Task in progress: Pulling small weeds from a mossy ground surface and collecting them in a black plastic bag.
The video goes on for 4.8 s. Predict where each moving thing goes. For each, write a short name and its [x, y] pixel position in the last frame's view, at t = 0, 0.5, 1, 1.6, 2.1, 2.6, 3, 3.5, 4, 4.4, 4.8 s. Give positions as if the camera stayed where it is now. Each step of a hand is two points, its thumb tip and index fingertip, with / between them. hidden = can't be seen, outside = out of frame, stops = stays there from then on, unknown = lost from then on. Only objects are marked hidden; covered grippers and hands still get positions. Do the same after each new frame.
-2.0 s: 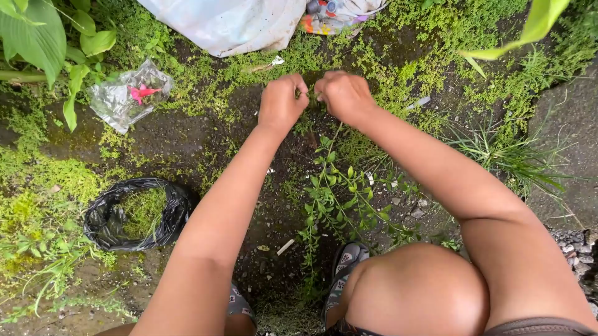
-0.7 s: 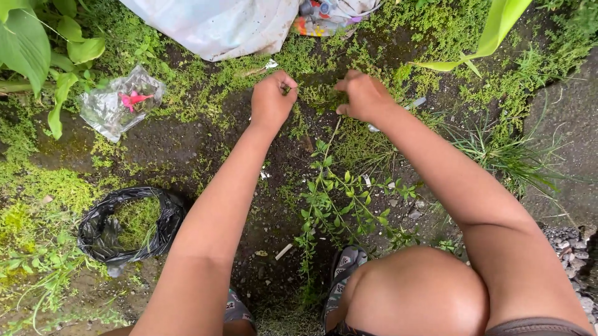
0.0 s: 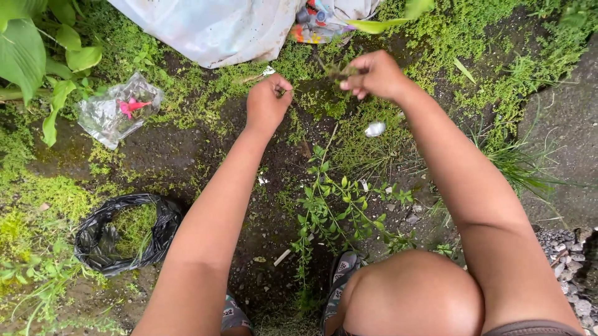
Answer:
small bunch of green weeds: [338, 73] [331, 89] [333, 84] [329, 78] [331, 81] [321, 78] [303, 78] [314, 84] [299, 81] stops
left hand: [290, 93]/[293, 90] [287, 97]/[289, 95] [288, 95]/[289, 94] [292, 62]/[297, 58] [291, 69]/[294, 73] [259, 76]/[264, 73] [234, 77]/[237, 73] [253, 87]/[254, 82] [215, 73]/[219, 68] [209, 67]/[209, 63] [225, 77]/[226, 71]
right hand: [343, 85]/[345, 85] [359, 91]/[343, 95] [346, 84]/[345, 88] [338, 84]/[338, 83] [336, 90]/[335, 86] [327, 84]/[328, 75] [309, 86]/[311, 76] [320, 91]/[321, 83] [305, 89]/[306, 81] [308, 92]/[309, 84] [307, 94]/[310, 86]

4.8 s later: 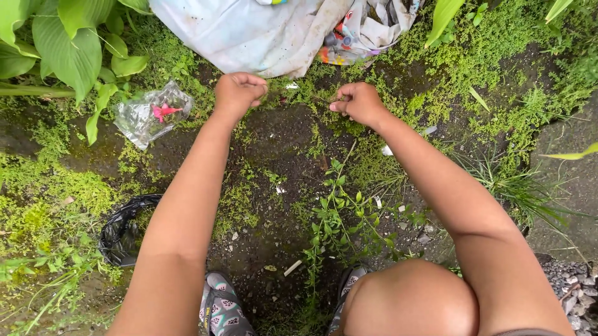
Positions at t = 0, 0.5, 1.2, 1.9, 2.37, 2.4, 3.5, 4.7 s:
small bunch of green weeds: [326, 101] [308, 106] [276, 111] [226, 121] [173, 146] [170, 149] hidden hidden
left hand: [262, 89]/[264, 84] [302, 111]/[302, 103] [260, 105]/[262, 105] [209, 122]/[210, 118] [156, 149]/[160, 145] [151, 151]/[156, 147] [128, 180]/[137, 179] [246, 147]/[247, 137]
right hand: [335, 110]/[337, 103] [305, 119]/[306, 105] [288, 116]/[291, 113] [237, 123]/[241, 119] [187, 146]/[189, 144] [183, 149]/[186, 147] [156, 203]/[146, 201] [266, 145]/[263, 139]

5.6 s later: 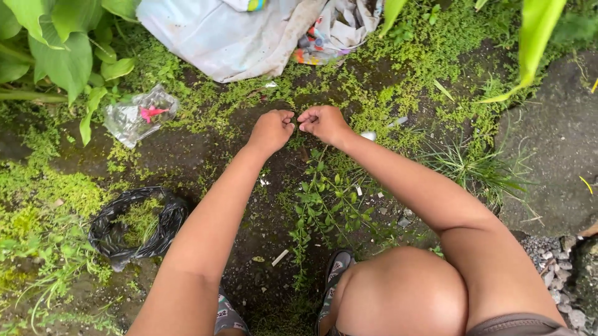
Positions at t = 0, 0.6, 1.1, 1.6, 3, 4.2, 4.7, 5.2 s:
small bunch of green weeds: hidden hidden hidden hidden [365, 137] [349, 131] [354, 107] [343, 103]
left hand: [291, 124]/[291, 115] [313, 124]/[313, 116] [323, 123]/[324, 113] [339, 130]/[339, 120] [359, 144]/[364, 130] [349, 140]/[347, 126] [350, 112]/[350, 106] [330, 99]/[334, 93]
right hand: [302, 127]/[300, 121] [320, 129]/[318, 123] [329, 131]/[327, 124] [344, 134]/[341, 129] [369, 148]/[366, 128] [359, 135]/[353, 132] [360, 104]/[358, 100] [373, 119]/[370, 111]

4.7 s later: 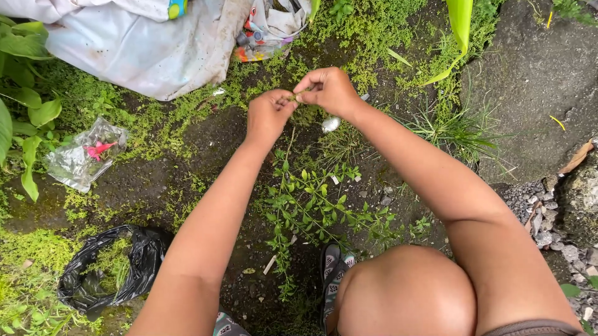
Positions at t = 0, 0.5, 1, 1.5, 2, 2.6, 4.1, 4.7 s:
small bunch of green weeds: [295, 101] [284, 98] [294, 111] [293, 116] [302, 115] [299, 116] [312, 110] [299, 105]
left hand: [293, 106]/[292, 99] [268, 97]/[271, 90] [282, 109]/[286, 104] [285, 115]/[289, 110] [291, 113]/[294, 108] [286, 113]/[286, 105] [309, 113]/[308, 109] [294, 112]/[292, 104]
right hand: [300, 96]/[296, 92] [325, 105]/[321, 98] [325, 117]/[326, 103] [325, 107]/[322, 109] [334, 100]/[335, 99] [330, 99]/[329, 98] [344, 107]/[342, 103] [329, 100]/[325, 95]

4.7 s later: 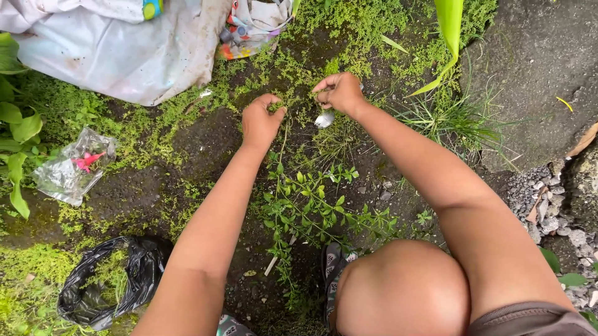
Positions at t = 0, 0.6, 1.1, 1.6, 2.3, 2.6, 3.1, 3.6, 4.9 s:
small bunch of green weeds: [288, 105] [251, 110] [238, 114] [231, 115] [231, 117] [229, 117] [210, 130] [184, 144] [111, 203]
left hand: [282, 113]/[279, 104] [245, 115]/[241, 107] [233, 116]/[228, 111] [221, 113]/[215, 108] [220, 120]/[216, 113] [221, 124]/[216, 118] [206, 131]/[201, 123] [181, 139]/[177, 136] [109, 196]/[107, 194]
right hand: [319, 98]/[314, 93] [283, 95]/[283, 86] [265, 102]/[265, 92] [259, 113]/[259, 104] [256, 117]/[254, 107] [250, 111]/[250, 102] [217, 125]/[215, 117] [196, 139]/[191, 126] [118, 194]/[112, 184]

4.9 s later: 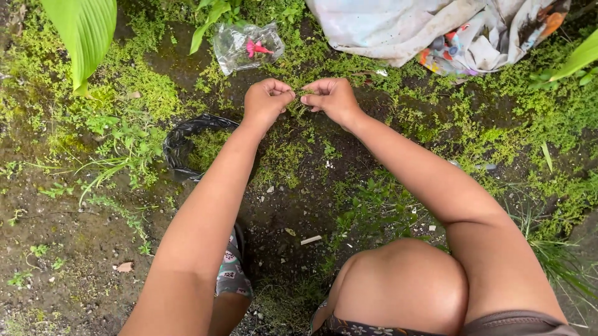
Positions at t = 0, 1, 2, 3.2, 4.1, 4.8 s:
small bunch of green weeds: [297, 103] [208, 115] [209, 155] hidden hidden hidden
left hand: [291, 95]/[289, 92] [206, 106]/[200, 105] [203, 144]/[199, 140] [258, 102]/[264, 98] [320, 106]/[323, 96] [330, 105]/[335, 101]
right hand: [303, 99]/[303, 89] [218, 110]/[214, 98] [220, 149]/[208, 147] [275, 117]/[272, 113] [337, 113]/[336, 100] [348, 109]/[347, 99]

